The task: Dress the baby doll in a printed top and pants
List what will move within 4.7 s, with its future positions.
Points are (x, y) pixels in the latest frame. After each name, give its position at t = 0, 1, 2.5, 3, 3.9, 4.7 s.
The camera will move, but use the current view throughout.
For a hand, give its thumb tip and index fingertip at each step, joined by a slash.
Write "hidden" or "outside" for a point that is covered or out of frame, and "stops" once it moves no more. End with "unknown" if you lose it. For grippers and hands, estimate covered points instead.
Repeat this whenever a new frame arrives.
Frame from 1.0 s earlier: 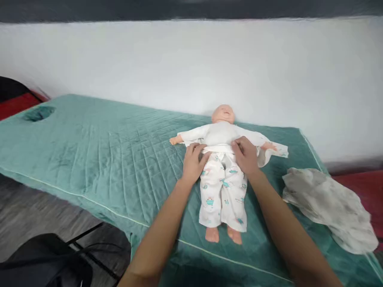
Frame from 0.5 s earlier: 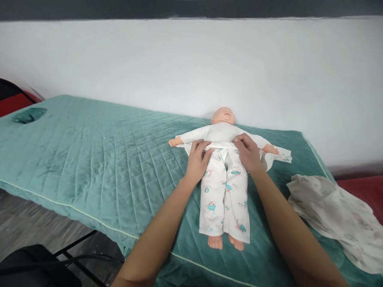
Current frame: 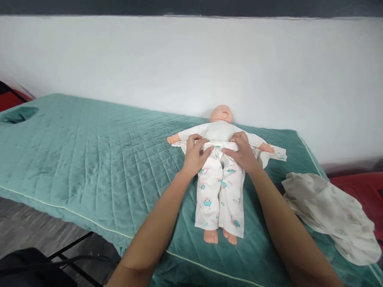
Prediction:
white baby pants with teal print: (220, 187) (220, 192) (221, 196) stops
left hand: (211, 148)/(209, 143) (215, 160)/(211, 159) (210, 165)/(204, 164) stops
right hand: (222, 148)/(230, 146) (220, 158)/(226, 154) (233, 171)/(238, 174) (229, 168)/(239, 174) (228, 171)/(240, 180) (232, 190)/(236, 175)

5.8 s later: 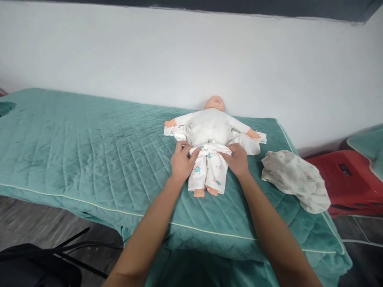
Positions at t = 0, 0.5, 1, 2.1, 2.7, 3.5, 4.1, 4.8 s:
white baby pants with teal print: (208, 167) (207, 168) (207, 163) (206, 172) (205, 180) (217, 241) (212, 254) hidden
left hand: (198, 149)/(193, 154) (198, 147)/(195, 150) (199, 141)/(197, 142) (197, 166)/(195, 165) (202, 198)/(193, 181) unknown
right hand: (218, 150)/(227, 157) (216, 157)/(223, 163) (213, 159)/(221, 154) (205, 199)/(214, 170) (208, 193)/(216, 179) unknown

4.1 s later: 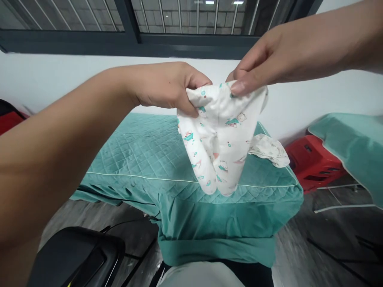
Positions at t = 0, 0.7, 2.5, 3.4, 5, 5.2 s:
baby doll with white cloth body: (214, 119) (214, 119) (182, 122) (157, 125) stops
white baby pants with teal print: (220, 134) (215, 116) (181, 147) (181, 147) (214, 164) (174, 170)
white baby top with teal print: (234, 131) (234, 131) (234, 131) (234, 131) (224, 162) (179, 172)
left hand: (168, 38)/(180, 79) (194, 6)/(189, 67) (174, 116)/(179, 121) (145, 123)/(141, 125) (218, 164)/(209, 148) (172, 166)/(164, 158)
right hand: (234, 84)/(233, 99) (249, 74)/(242, 96) (186, 104)/(191, 104) (187, 118)/(191, 122) unknown

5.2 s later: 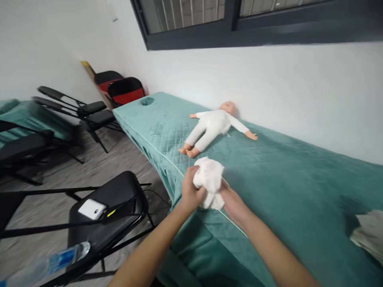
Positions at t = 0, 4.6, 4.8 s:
white baby pants with teal print: (208, 182) (136, 195) (136, 195)
cream baby top with faint print: (370, 234) (370, 234) outside
left hand: (207, 181)/(203, 168) (301, 200)/(303, 191) (294, 194)/(295, 185)
right hand: (214, 182)/(207, 174) outside outside

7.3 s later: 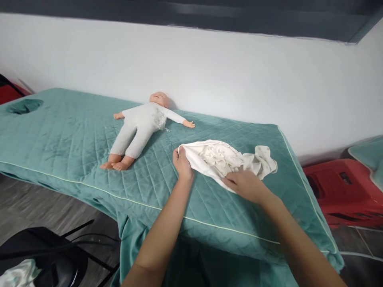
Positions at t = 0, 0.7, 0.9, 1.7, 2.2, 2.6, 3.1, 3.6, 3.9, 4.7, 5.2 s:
cream baby top with faint print: (218, 164) (213, 169) (216, 163) (223, 165) (223, 166) (221, 165) (219, 164) (220, 165) (220, 166) (213, 177) (221, 180)
cream baby pants with faint print: (221, 156) (220, 150) (234, 156) (290, 182) (292, 176) (284, 179) (288, 183) (298, 192) stops
left hand: (182, 145)/(184, 151) (179, 152)/(182, 156) (179, 153)/(182, 156) (184, 152)/(185, 156) (185, 153)/(185, 157) (184, 153)/(185, 158) (184, 153)/(185, 158) (183, 153)/(181, 149) (224, 152)/(226, 146) (225, 155)/(221, 154) (223, 125)/(225, 136)
right hand: (224, 179)/(232, 187) (231, 153)/(229, 148) unknown

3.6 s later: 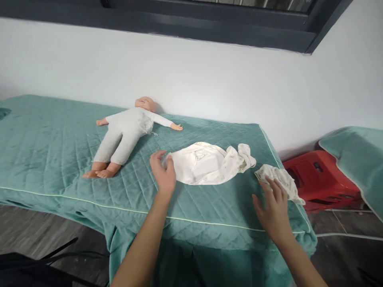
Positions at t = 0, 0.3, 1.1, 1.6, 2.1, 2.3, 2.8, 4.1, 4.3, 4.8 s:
cream baby top with faint print: (207, 164) (208, 166) (195, 174) (197, 174) (204, 183) (213, 175) (223, 147) (202, 163) (201, 167) (201, 164)
left hand: (170, 156)/(168, 152) (211, 152)/(212, 146) (204, 153)/(202, 153) (195, 126)/(200, 136) (200, 117)/(186, 124) (193, 109)/(189, 117) (165, 96)/(183, 81) (172, 138)/(169, 135) (191, 152)/(192, 149) (192, 148)/(186, 140)
right hand: (255, 194)/(258, 179) (227, 188)/(224, 174) (203, 161)/(215, 159) (205, 131)/(199, 130) (219, 122)/(208, 117) (222, 120)/(210, 116) (260, 107)/(239, 101) (231, 139)/(229, 135) (210, 149)/(208, 141) (202, 149)/(206, 142)

